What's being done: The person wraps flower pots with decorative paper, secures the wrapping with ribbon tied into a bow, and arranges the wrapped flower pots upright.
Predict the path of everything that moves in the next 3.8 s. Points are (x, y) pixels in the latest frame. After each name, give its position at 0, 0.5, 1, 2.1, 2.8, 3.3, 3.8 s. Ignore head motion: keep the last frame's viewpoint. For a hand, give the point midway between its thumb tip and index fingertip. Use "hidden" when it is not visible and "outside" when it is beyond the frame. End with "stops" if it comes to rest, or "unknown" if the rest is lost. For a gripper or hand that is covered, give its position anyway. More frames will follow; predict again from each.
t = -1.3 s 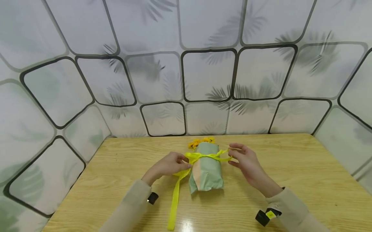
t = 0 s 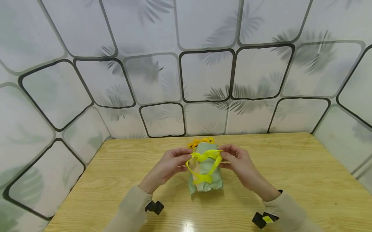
yellow flower pot wrapped in green paper: (206, 167) (206, 167) (206, 167) (205, 166) (203, 147) (204, 149) (201, 152)
yellow ribbon: (203, 157) (199, 156) (203, 157) (205, 157) (203, 154) (203, 163) (200, 166)
left hand: (192, 154) (183, 167) (181, 171) (194, 168) (195, 152) (193, 154) (192, 158)
right hand: (219, 151) (237, 155) (240, 171) (216, 164) (213, 148) (213, 150) (213, 157)

